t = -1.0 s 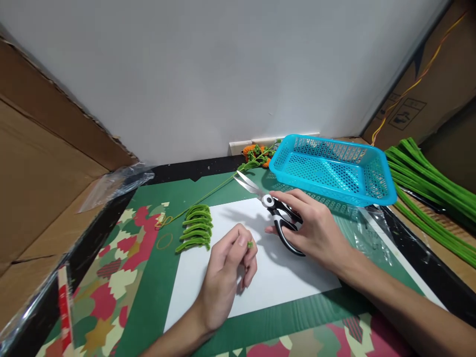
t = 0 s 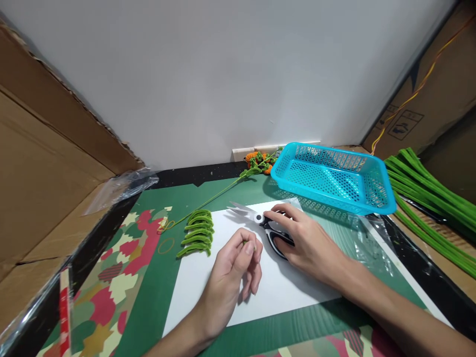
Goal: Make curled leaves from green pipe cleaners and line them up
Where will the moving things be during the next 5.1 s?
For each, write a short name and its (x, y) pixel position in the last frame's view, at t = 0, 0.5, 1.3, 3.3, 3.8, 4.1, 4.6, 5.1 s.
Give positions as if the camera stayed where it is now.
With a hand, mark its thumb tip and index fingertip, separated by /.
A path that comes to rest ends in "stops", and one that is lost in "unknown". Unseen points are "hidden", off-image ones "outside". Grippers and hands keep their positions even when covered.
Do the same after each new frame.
small green pipe cleaner piece: (252, 246) (245, 247) hidden hidden hidden hidden (263, 268) (263, 268)
long green pipe cleaner: hidden hidden hidden hidden hidden (416, 195) (336, 122) (240, 244)
left hand: (255, 239)/(256, 259) (261, 240)/(258, 260) (252, 248)/(258, 246) unknown
right hand: (279, 236)/(261, 219) (276, 238)/(257, 212) (261, 258)/(259, 270) (323, 206)/(324, 219) (393, 197)/(394, 203) (442, 183)/(436, 195) (350, 184)/(319, 171) (260, 259)/(244, 254)

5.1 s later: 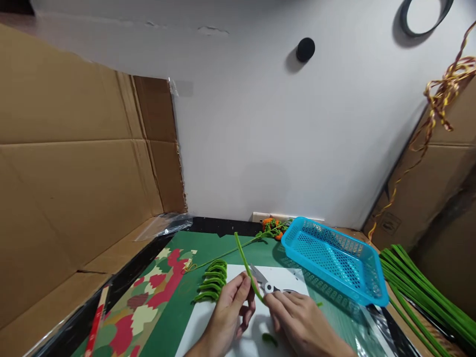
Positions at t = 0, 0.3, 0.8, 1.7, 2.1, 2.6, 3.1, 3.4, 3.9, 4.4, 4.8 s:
long green pipe cleaner: (259, 295) (254, 303) (246, 280) (247, 276) (247, 281) (240, 277) (274, 288) (277, 292) (273, 296) (275, 303) (274, 301)
left hand: (253, 276)/(255, 295) (255, 273)/(254, 294) (249, 269)/(257, 280) (232, 257)/(258, 277) (238, 264)/(250, 297) (243, 264)/(229, 291) (269, 287)/(265, 311) (273, 289)/(265, 319) (270, 283)/(259, 308) (272, 289)/(264, 311) (275, 293)/(280, 305)
right hand: (273, 314)/(261, 306) (268, 314)/(270, 318) (278, 293)/(278, 307) (277, 300)/(276, 313) (275, 299)/(275, 312) (281, 282)/(279, 288) (287, 286)/(275, 287) (285, 287)/(274, 288) (285, 290)/(280, 284) (285, 294)/(289, 291) (285, 283)/(286, 282)

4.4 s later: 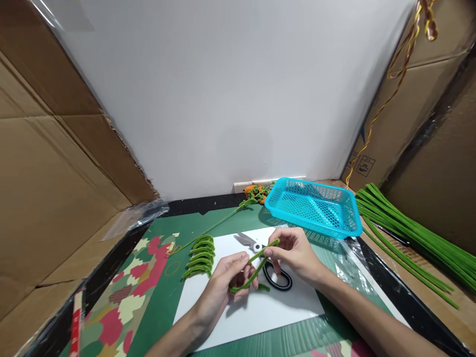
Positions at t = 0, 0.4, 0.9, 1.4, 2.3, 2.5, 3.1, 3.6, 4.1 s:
long green pipe cleaner: (256, 266) (255, 264) (259, 262) (257, 266) (263, 254) (263, 250) (266, 244) stops
left hand: (252, 254)/(248, 275) (256, 257)/(264, 265) (259, 262)/(266, 280) (257, 258)/(255, 283) (255, 255)/(252, 281) (251, 252)/(252, 279) (249, 249)/(247, 279) (251, 252)/(247, 284) (255, 256)/(248, 285)
right hand: (263, 256)/(269, 252) (263, 246)/(266, 244) (265, 242)/(263, 247) (265, 243)/(271, 262) (276, 228)/(276, 239) (279, 225)/(278, 234) (285, 221)/(283, 228) stops

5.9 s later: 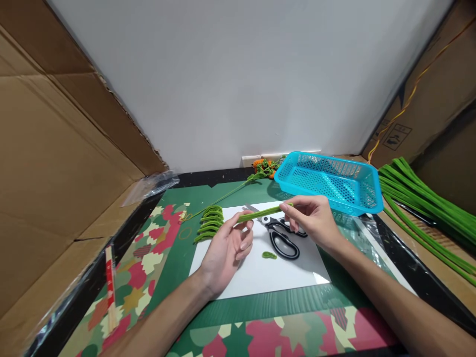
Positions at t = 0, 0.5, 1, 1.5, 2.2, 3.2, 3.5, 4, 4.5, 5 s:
long green pipe cleaner: (262, 213) (261, 216) (260, 215) (259, 218) (259, 222) (262, 226) (262, 231) (264, 231) (259, 228) (264, 241)
left hand: (244, 214)/(251, 215) (257, 219)/(254, 227) (252, 214)/(252, 223) (253, 216)/(248, 224) (254, 216)/(248, 227) (259, 222)/(256, 234) (263, 228)/(259, 241) (266, 233)/(261, 240) (262, 228)/(254, 237) (268, 240)/(262, 247)
right hand: (280, 208)/(280, 213) (279, 208)/(280, 214) (276, 212)/(276, 219) (277, 213)/(275, 219) (277, 224)/(265, 224) (270, 228)/(268, 233) (268, 237)/(267, 245) (269, 235)/(270, 246) (276, 228)/(268, 233) (271, 242)/(271, 248)

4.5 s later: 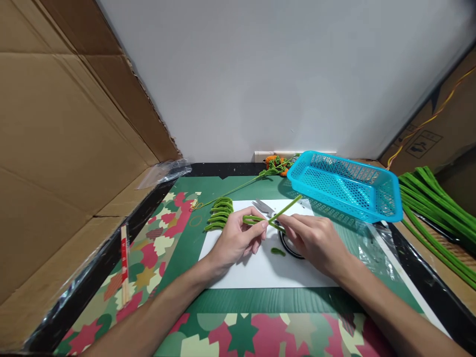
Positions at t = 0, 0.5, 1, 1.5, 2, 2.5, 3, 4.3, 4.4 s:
long green pipe cleaner: (270, 221) (274, 234) (274, 231) (274, 229) (275, 227) (277, 232) (276, 222) (278, 229) (278, 228)
left hand: (275, 222)/(265, 230) (279, 235)/(272, 240) (277, 229)/(270, 234) (279, 228)/(273, 233) (277, 228)/(274, 229) (269, 235)/(276, 236) (280, 225)/(274, 225) (278, 230)/(277, 232) (281, 229)/(277, 230)
right hand: (287, 224)/(279, 228) (281, 236)/(280, 243) (280, 232)/(278, 234) (282, 231)/(276, 231) (288, 235)/(275, 230) (278, 234)/(278, 245) (291, 226)/(281, 226) (278, 230)/(284, 239) (281, 228)/(283, 238)

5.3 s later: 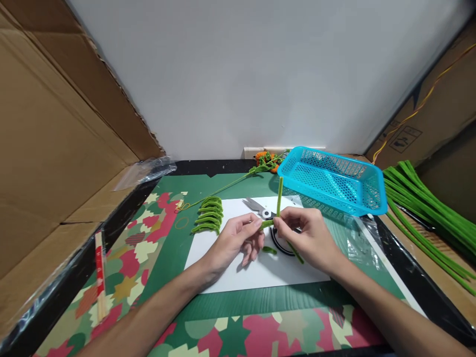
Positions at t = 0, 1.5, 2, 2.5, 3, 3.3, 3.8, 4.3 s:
long green pipe cleaner: (275, 222) (279, 223) (273, 220) (272, 219) (273, 226) (267, 234) (282, 211) (271, 221)
left hand: (267, 220)/(262, 237) (260, 224)/(256, 228) (256, 211)/(253, 220) (266, 221)/(265, 222) (268, 230)/(262, 237) (255, 241)/(255, 244) (277, 243)/(272, 233) (245, 210)/(241, 216)
right hand: (272, 222)/(280, 238) (273, 220)/(281, 237) (267, 223)/(270, 228) (270, 218)/(273, 228) (267, 224)/(276, 235) (267, 235)/(269, 245) (279, 212)/(279, 219) (269, 221)/(271, 229)

